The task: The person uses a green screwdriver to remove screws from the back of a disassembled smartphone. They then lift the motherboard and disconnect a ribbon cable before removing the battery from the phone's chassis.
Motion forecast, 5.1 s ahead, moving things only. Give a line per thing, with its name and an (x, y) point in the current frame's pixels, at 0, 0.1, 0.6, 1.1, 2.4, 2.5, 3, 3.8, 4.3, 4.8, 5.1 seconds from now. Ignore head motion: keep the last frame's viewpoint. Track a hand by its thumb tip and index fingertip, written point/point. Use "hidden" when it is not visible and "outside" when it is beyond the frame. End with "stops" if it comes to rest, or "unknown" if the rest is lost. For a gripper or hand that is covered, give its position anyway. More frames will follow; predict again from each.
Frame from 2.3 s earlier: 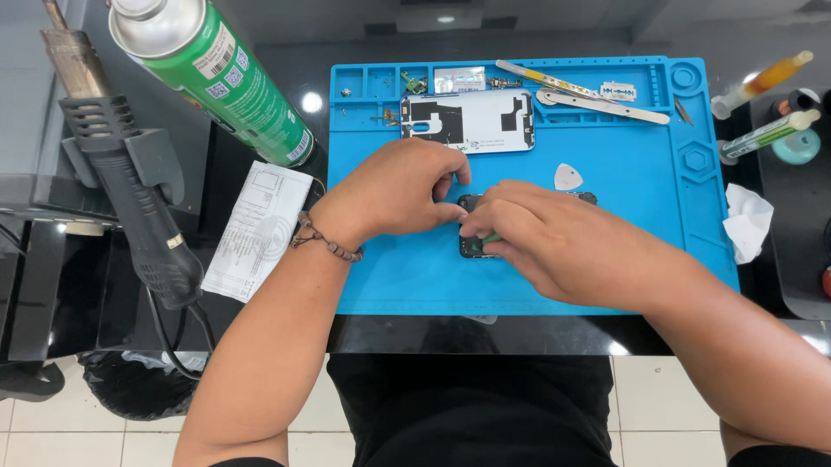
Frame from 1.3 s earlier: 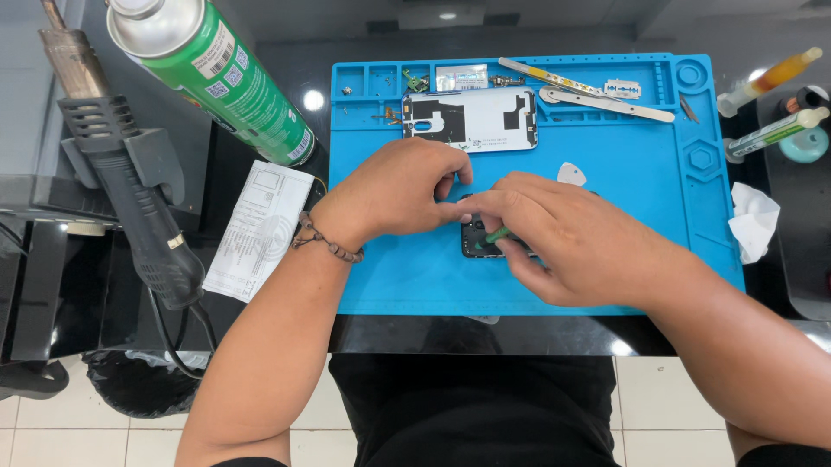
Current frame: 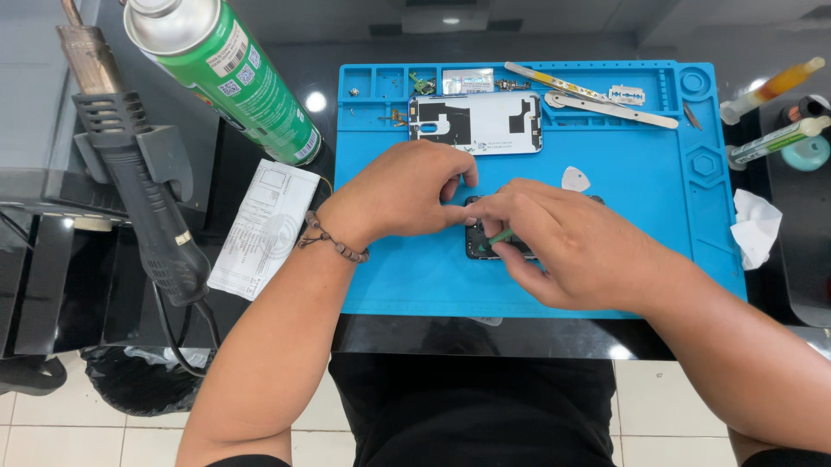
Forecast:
green screwdriver: (501, 235) (500, 235) (503, 232) (503, 233) (504, 231) (506, 230) (535, 187) (529, 158) (519, 176) (513, 171) (513, 171)
left hand: (470, 211)/(463, 201) (472, 218)/(464, 201) (471, 218)/(465, 202) (469, 216)/(463, 201) (468, 221)/(463, 200) (469, 221)/(464, 198) (449, 200)/(482, 199) (462, 139)/(453, 148) (485, 188)/(478, 189) (489, 258)/(484, 193) (484, 267)/(476, 203)
right hand: (497, 249)/(472, 216) (488, 259)/(470, 215) (498, 247)/(473, 214) (492, 249)/(473, 212) (495, 246)/(475, 212) (496, 247)/(475, 210) (519, 197)/(518, 150) (525, 159)/(528, 153) (529, 177)/(526, 170) (540, 161)/(510, 148) (568, 142)/(532, 137)

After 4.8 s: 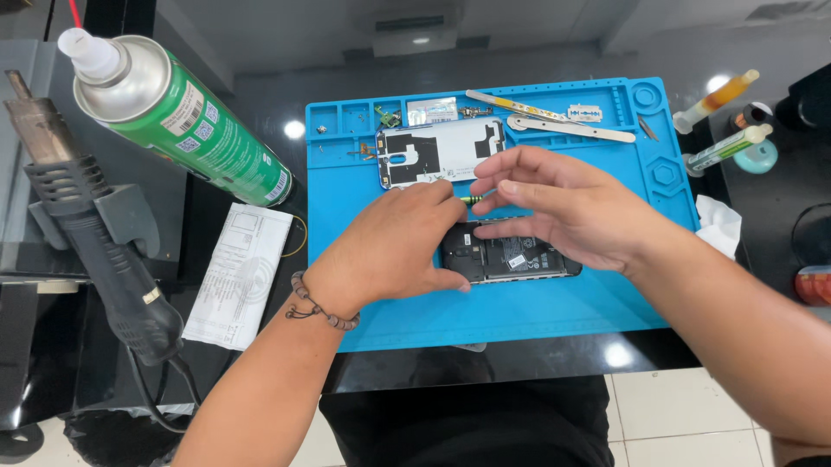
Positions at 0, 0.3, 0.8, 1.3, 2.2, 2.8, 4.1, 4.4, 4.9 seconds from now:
opened black smartphone: (510, 249) (509, 248) (509, 250) (509, 250) (516, 249) (508, 250) (504, 255) (505, 205) (481, 209)
black plastic motherboard cover: (461, 253) (461, 250) (463, 251) (464, 251) (447, 224) (410, 139) (402, 152) stops
left hand: (466, 285)/(456, 221) (463, 293)/(450, 230) (466, 294)/(455, 232) (468, 295)/(457, 232) (453, 266)/(446, 205) (403, 138)/(414, 165) (412, 151)/(401, 127) (485, 210)/(479, 149) (470, 202)/(477, 168)
right hand: (504, 189)/(476, 177) (529, 170)/(495, 165) (528, 169)/(497, 172) (527, 172)/(495, 177) (500, 223)/(498, 201) (488, 272)/(485, 222) (497, 297)/(480, 224) (492, 246)/(511, 159) (501, 211)/(508, 151)

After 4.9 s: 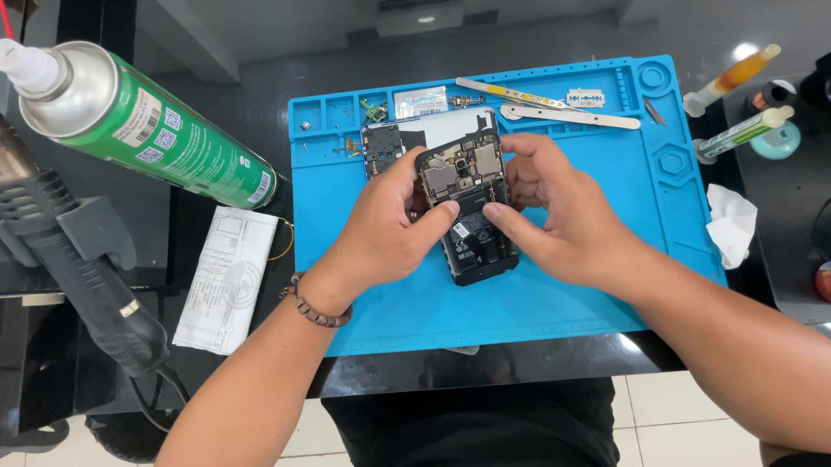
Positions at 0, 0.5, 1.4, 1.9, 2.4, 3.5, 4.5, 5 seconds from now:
left hand: (456, 203)/(463, 164) (470, 214)/(472, 164) (475, 209)/(473, 187) (469, 199)/(473, 168) (459, 191)/(466, 161) (467, 202)/(468, 168) (465, 196)/(466, 163) (439, 184)/(469, 162)
right hand: (490, 211)/(496, 146) (494, 200)/(497, 184) (494, 201)/(494, 192) (499, 198)/(506, 180) (499, 189)/(499, 179) (501, 191)/(500, 188) (501, 192)/(501, 186) (501, 188)/(507, 171)

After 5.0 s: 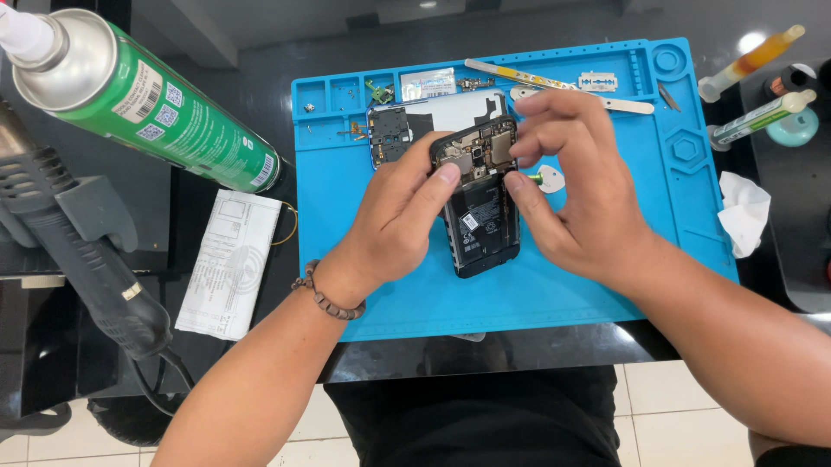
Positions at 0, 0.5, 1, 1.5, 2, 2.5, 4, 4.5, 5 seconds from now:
opened black smartphone: (476, 196) (479, 200) (479, 201) (482, 203) (484, 204) (481, 200) (456, 178) (459, 184) (453, 184)
left hand: (451, 166)/(481, 144) (454, 172)/(485, 150) (452, 173)/(465, 189) (457, 175)/(460, 199) (462, 182)/(468, 200) (459, 174)/(483, 158) (426, 139)/(450, 113) (431, 144)/(462, 116) (426, 139)/(450, 122)
right hand: (514, 171)/(521, 154) (471, 193)/(473, 191) (470, 192)/(472, 190) (472, 195)/(474, 191) (474, 196)/(479, 195) (500, 203)/(499, 184) (498, 183)/(500, 127) (499, 184)/(501, 138) (556, 166)/(554, 146)

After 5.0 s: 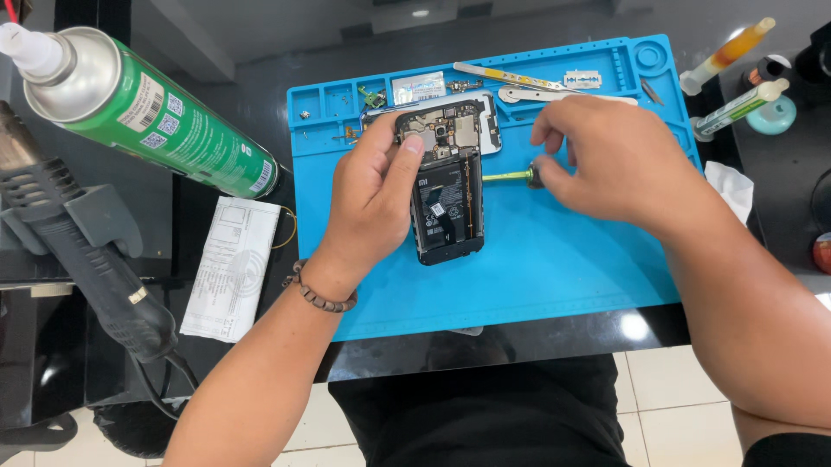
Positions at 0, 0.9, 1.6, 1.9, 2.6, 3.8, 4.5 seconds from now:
triangular metal pry pick: (536, 175) (541, 174) (517, 135) (479, 171) (484, 174) (483, 174) (479, 183)
left hand: (415, 139)/(438, 122) (432, 171)/(441, 139) (414, 147)/(424, 131) (419, 152)/(403, 160) (429, 160)/(452, 134) (438, 168)/(467, 149) (441, 173)/(466, 154)
right hand: (543, 162)/(541, 143) (539, 192)/(535, 166) (525, 135)/(532, 122) (489, 178)/(495, 161) (490, 180)/(500, 171) (487, 180)/(495, 173) (486, 191)/(496, 183)

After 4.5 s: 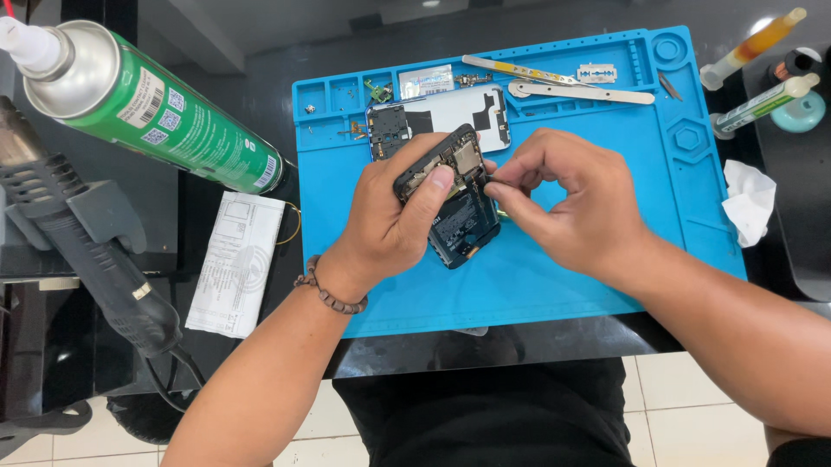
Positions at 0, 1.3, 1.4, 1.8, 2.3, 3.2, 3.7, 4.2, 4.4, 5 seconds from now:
triangular metal pry pick: (484, 182) (486, 183) (488, 183) (493, 187) (494, 186) (500, 194) (495, 191) (495, 195) stops
left hand: (445, 172)/(471, 152) (445, 166)/(468, 144) (443, 169)/(467, 146) (446, 164)/(467, 153) (451, 168)/(471, 156) (461, 182)/(484, 157) (448, 174)/(468, 149) (455, 178)/(474, 152) (455, 181)/(474, 155) (450, 173)/(469, 166)
right hand: (492, 190)/(502, 182) (492, 195)/(506, 182) (491, 196)/(505, 182) (500, 194)/(508, 189) (504, 198)/(504, 186) (505, 201)/(505, 201) (499, 212)/(508, 208) stops

